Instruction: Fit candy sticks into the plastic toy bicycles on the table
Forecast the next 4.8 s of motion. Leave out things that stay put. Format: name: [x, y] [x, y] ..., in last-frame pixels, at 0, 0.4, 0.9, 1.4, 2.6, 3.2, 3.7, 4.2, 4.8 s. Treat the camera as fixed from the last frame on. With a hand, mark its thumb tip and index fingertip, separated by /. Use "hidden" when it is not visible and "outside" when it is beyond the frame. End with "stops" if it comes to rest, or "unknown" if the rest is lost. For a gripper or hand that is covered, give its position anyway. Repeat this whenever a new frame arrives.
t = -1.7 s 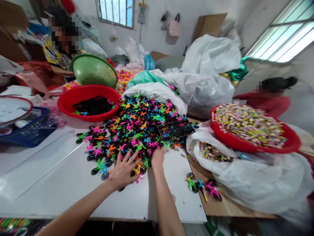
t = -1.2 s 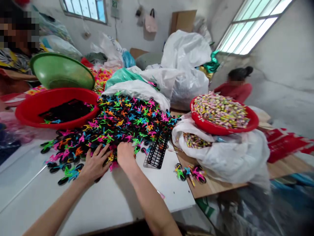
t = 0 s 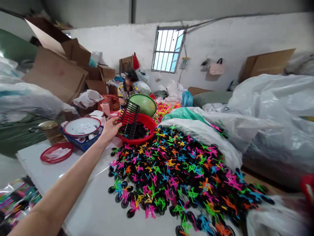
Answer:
black plastic grid rack: [129, 119] [116, 116] hidden hidden hidden hidden hidden hidden hidden
bunch of candy sticks: hidden hidden hidden hidden hidden hidden outside outside [154, 214]
left hand: [124, 124]/[124, 119] [112, 121]/[111, 116] unknown

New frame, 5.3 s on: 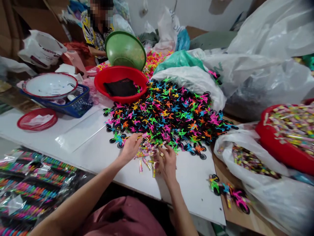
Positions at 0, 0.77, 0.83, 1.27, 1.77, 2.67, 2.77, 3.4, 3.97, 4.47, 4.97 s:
bunch of candy sticks: [147, 155] [154, 157] [159, 157] [174, 160] [181, 167] [177, 157] [179, 157] [175, 157] [173, 164] [175, 161] [170, 156]
orange toy bicycle: hidden hidden hidden hidden [200, 153] [200, 151] [199, 157] [191, 161] [187, 166] [231, 167] [231, 167]
blue toy bicycle: hidden hidden hidden hidden hidden hidden hidden [196, 150] [196, 150] [188, 153] [187, 160]
left hand: [143, 138]/[144, 136] [158, 143]/[161, 147] [164, 145]/[165, 148] [181, 151]/[178, 154] [191, 168]/[185, 164] [185, 157]/[181, 157] [188, 157]/[184, 156] [186, 159]/[183, 158] [185, 165]/[180, 166] [183, 156]/[179, 156] [180, 158]/[177, 158]
right hand: [160, 153]/[160, 149] [171, 150]/[172, 149] [170, 151]/[171, 149] [203, 153]/[201, 146] [210, 161]/[209, 157] [208, 157]/[201, 153] [205, 159]/[200, 158] [198, 160]/[195, 165] [191, 166]/[189, 171] [188, 154]/[190, 150] [187, 158]/[185, 164]

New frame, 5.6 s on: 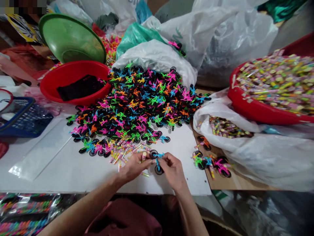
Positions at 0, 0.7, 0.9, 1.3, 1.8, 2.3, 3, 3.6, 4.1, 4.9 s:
bunch of candy sticks: [144, 158] [149, 155] [148, 152] [140, 157] [147, 158] [146, 162] [141, 150] [143, 164] [139, 162] [134, 159]
blue toy bicycle: [158, 161] [211, 154] stops
blue toy bicycle: [163, 139] [164, 136] [172, 141] [153, 158] [171, 156] [180, 143] stops
pink toy bicycle: hidden hidden hidden hidden hidden hidden [164, 147] [156, 163] [200, 143] [200, 143]
left hand: [155, 161]/[152, 164] [154, 148]/[156, 149] [153, 148]/[155, 147] [149, 154]/[148, 156] [155, 154]/[156, 157] [151, 160]/[151, 155] [149, 144]/[151, 142] [155, 162]/[153, 165] [144, 153]/[147, 153] [139, 150]/[138, 152]
right hand: [159, 158]/[162, 164] [166, 140]/[164, 138] [169, 141]/[167, 142] [155, 156]/[156, 160] [175, 155]/[175, 159] [169, 128]/[166, 127] [162, 148]/[160, 149] [155, 160]/[158, 166] [184, 153]/[182, 149] [152, 147]/[150, 148]

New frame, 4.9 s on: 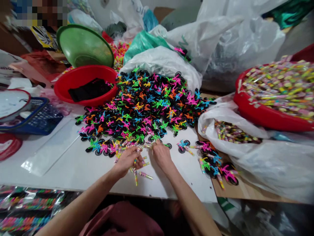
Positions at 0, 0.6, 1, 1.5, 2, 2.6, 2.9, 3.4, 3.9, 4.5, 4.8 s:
bunch of candy sticks: [137, 159] [138, 152] [140, 152] [138, 153] [144, 160] [138, 164] [141, 162] [144, 155] [144, 150] [141, 160] [140, 160]
green toy bicycle: [164, 145] [153, 136] [153, 137] [164, 165] [167, 161] [151, 169] [153, 165] [211, 154] stops
green and orange toy bicycle: hidden hidden hidden [166, 144] [166, 144] [166, 144] [166, 144] [166, 143] [169, 153] [155, 165] [155, 164]
left hand: [142, 151]/[141, 153] [145, 155]/[144, 152] [150, 150]/[148, 154] [145, 155]/[145, 158] [153, 162]/[152, 161] [148, 169]/[143, 172] [152, 163]/[148, 169] [152, 157]/[152, 157] [155, 150]/[152, 151] [150, 165]/[147, 164] [152, 164]/[146, 164]
right hand: [155, 148]/[153, 149] [155, 135]/[152, 135] [155, 139]/[151, 137] [171, 172]/[162, 170] [164, 161]/[166, 163] [151, 165]/[155, 171] [158, 163]/[158, 169] [169, 146]/[164, 145] [168, 150]/[169, 156] [153, 162]/[155, 166] [156, 161]/[158, 164]

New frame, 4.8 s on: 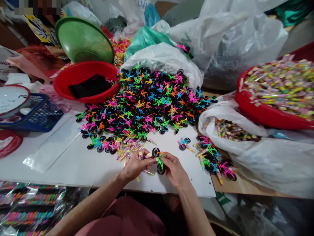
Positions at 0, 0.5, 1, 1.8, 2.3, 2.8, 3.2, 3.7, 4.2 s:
bunch of candy sticks: [144, 156] [145, 146] [146, 131] [141, 141] [149, 143] [151, 151] [151, 145] [151, 151] [150, 157]
green and orange toy bicycle: [158, 161] [200, 148] [210, 152] stops
pink and orange toy bicycle: hidden hidden [170, 116] [157, 144] [166, 163] [163, 162] [161, 154] [165, 154] [165, 163]
left hand: [156, 160]/[150, 160] [155, 148]/[155, 147] [152, 127]/[153, 128] [148, 138]/[147, 142] [158, 148]/[160, 144] [160, 153]/[156, 156] [160, 144]/[158, 148] [162, 152]/[161, 151] [161, 158]/[160, 160]
right hand: [161, 157]/[162, 161] [195, 142]/[195, 140] [169, 117]/[171, 109] [154, 147]/[153, 138] [163, 156]/[160, 169] [165, 158]/[162, 156] [162, 157]/[161, 154] [169, 152]/[167, 157] [168, 159]/[170, 163]

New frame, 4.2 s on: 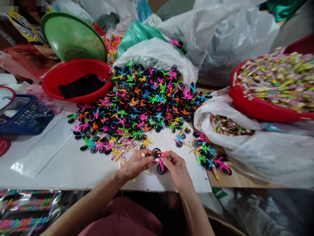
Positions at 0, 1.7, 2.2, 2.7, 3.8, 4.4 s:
bunch of candy sticks: [144, 155] hidden [163, 154] [151, 140] [141, 136] [145, 154]
pink and orange toy bicycle: [159, 161] [201, 138] stops
green toy bicycle: hidden [160, 131] [168, 134] [161, 138] [153, 137] [156, 147]
right hand: [162, 156]/[164, 161] [167, 133]/[164, 129] [173, 135]/[167, 128] [164, 139]/[166, 133] [156, 142]/[157, 138] [163, 151]/[157, 148]

